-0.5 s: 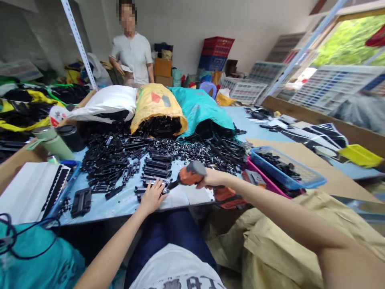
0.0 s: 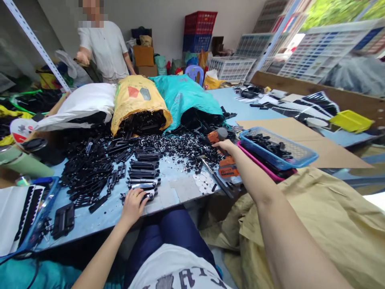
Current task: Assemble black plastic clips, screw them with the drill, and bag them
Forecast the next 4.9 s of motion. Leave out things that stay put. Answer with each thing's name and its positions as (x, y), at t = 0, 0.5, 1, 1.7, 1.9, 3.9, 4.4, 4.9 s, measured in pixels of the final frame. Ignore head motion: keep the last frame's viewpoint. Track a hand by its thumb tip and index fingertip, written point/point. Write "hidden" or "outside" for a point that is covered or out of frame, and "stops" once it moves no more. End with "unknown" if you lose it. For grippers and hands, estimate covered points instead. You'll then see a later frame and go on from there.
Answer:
bunch of assembled black clips: (144, 174) (141, 176) (144, 180) (144, 190) (140, 187) hidden hidden hidden
teal woven sack of black clips: (48, 275) (48, 275) (48, 275) (48, 275) (48, 275) outside outside outside
left hand: (145, 199)/(145, 194) (125, 203)/(126, 201) (136, 203)/(141, 207) (129, 192)/(126, 186) (122, 191)/(115, 179) unknown
right hand: (210, 145)/(213, 145) (166, 152)/(165, 149) (146, 165)/(141, 159) (141, 180)/(139, 172) (137, 184)/(136, 169) outside outside outside/(5, 256)

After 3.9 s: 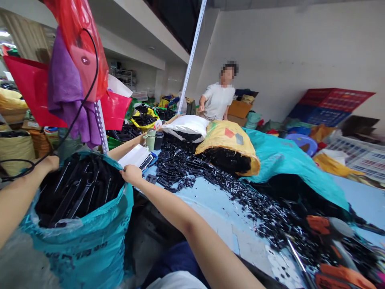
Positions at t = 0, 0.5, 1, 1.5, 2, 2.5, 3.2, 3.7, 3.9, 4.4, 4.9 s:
teal woven sack of black clips: (81, 215) (74, 215) (76, 214) (128, 209) stops
short black plastic link: hidden hidden hidden hidden hidden (218, 197) (216, 211) (214, 207) (225, 209) (228, 196) (234, 191)
long black plastic clip body: hidden hidden hidden hidden hidden hidden (235, 221) (239, 229) (231, 214) (237, 206) (236, 197)
right hand: (120, 172)/(124, 174) (136, 167)/(138, 173) (141, 177)/(142, 177) (205, 224)/(202, 230) (234, 204)/(231, 208) (206, 160)/(211, 159) (238, 241)/(235, 227) (238, 240)/(235, 227) (225, 219)/(221, 211) (228, 211)/(223, 200) (229, 209)/(225, 197)

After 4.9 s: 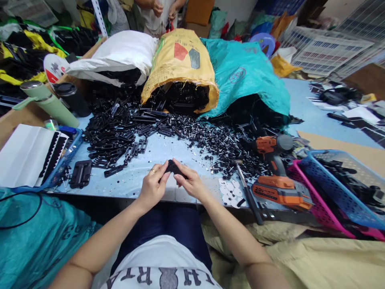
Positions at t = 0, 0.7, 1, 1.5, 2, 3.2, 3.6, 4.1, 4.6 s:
short black plastic link: (167, 169) (159, 179) (162, 182) (169, 187) hidden (165, 193) (165, 193) (162, 192) (161, 192)
long black plastic clip body: (176, 169) (173, 175) (178, 174) (181, 173) (170, 180) (176, 181) (176, 181) (171, 181) (164, 179)
black plastic clip lever: hidden hidden hidden hidden (209, 157) (200, 191) stops
left hand: (168, 175)/(171, 162) (159, 176)/(155, 170) (163, 183)/(168, 173) (168, 178)/(176, 173) (162, 183)/(168, 177) (193, 145)/(195, 145) (163, 162)/(162, 164) (160, 170)/(158, 173) (160, 177)/(157, 169)
right hand: (174, 177)/(171, 161) (184, 147)/(183, 140) (228, 115)/(227, 113) (227, 118)/(226, 120) (209, 165)/(212, 163) (197, 170)/(197, 167) (202, 158)/(199, 155) (190, 180)/(186, 182) (168, 181)/(162, 174)

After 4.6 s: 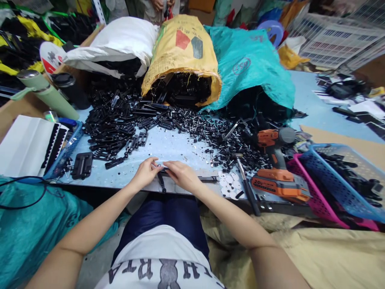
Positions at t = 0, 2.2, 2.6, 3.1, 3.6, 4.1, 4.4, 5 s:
long black plastic clip body: (165, 170) hidden (174, 156) (165, 142) stops
long black plastic clip body: hidden hidden hidden hidden (165, 131) (178, 169) (193, 175) (179, 166)
left hand: (160, 168)/(158, 161) (169, 237)/(188, 220) (177, 158)/(176, 151) (137, 113)/(132, 111) (116, 102)/(114, 100) (162, 179)/(166, 167) (163, 175)/(166, 164) (169, 168)/(171, 159)
right hand: (169, 172)/(163, 165) (172, 204)/(166, 198) (175, 119)/(175, 116) (161, 109)/(163, 107) (173, 134)/(179, 139) (179, 174)/(175, 164) (197, 178)/(196, 167) (176, 169)/(171, 156)

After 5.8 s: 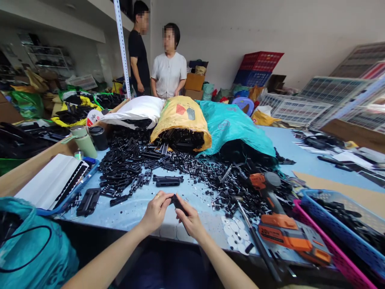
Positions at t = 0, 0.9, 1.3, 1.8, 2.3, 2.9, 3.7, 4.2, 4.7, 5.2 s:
long black plastic clip body: (179, 206) (199, 226) (200, 235) (231, 219) (261, 204) (186, 204) (176, 197) (174, 217) (171, 214) (161, 214)
short black plastic link: (170, 199) (182, 239) (184, 244) hidden hidden hidden hidden hidden hidden hidden
short black plastic link: hidden hidden hidden hidden hidden (143, 169) (170, 196) (159, 208) (159, 234) hidden
black plastic clip lever: hidden hidden hidden hidden hidden hidden hidden hidden (198, 196) (188, 212)
left hand: (171, 200)/(175, 196) (184, 248)/(180, 249) (187, 250)/(181, 249) (165, 211)/(165, 203) (111, 162)/(110, 160) (145, 171)/(145, 166) (171, 199)/(173, 186) (166, 208)/(170, 194) (173, 216)/(176, 207) (182, 229)/(179, 209)
right hand: (175, 212)/(174, 196) (196, 243)/(194, 224) (196, 256)/(196, 231) unknown

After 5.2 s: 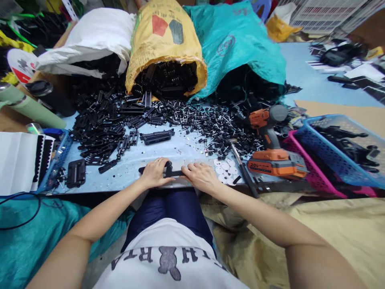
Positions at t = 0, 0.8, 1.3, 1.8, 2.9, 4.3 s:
long black plastic clip body: (155, 169) (155, 168) (170, 165) (167, 164) (158, 169) (183, 204)
black plastic clip lever: (176, 173) (176, 167) (187, 172) (187, 172) (187, 172) hidden
left hand: (175, 180)/(171, 163) (173, 174)/(170, 161) (186, 133)/(188, 133) (150, 163)/(148, 163) (160, 175)/(156, 176) (168, 208)/(181, 182)
right hand: (182, 177)/(185, 171) (181, 170)/(186, 165) (200, 144)/(197, 143) (183, 159)/(182, 159) (158, 170)/(148, 162) (171, 167)/(163, 157)

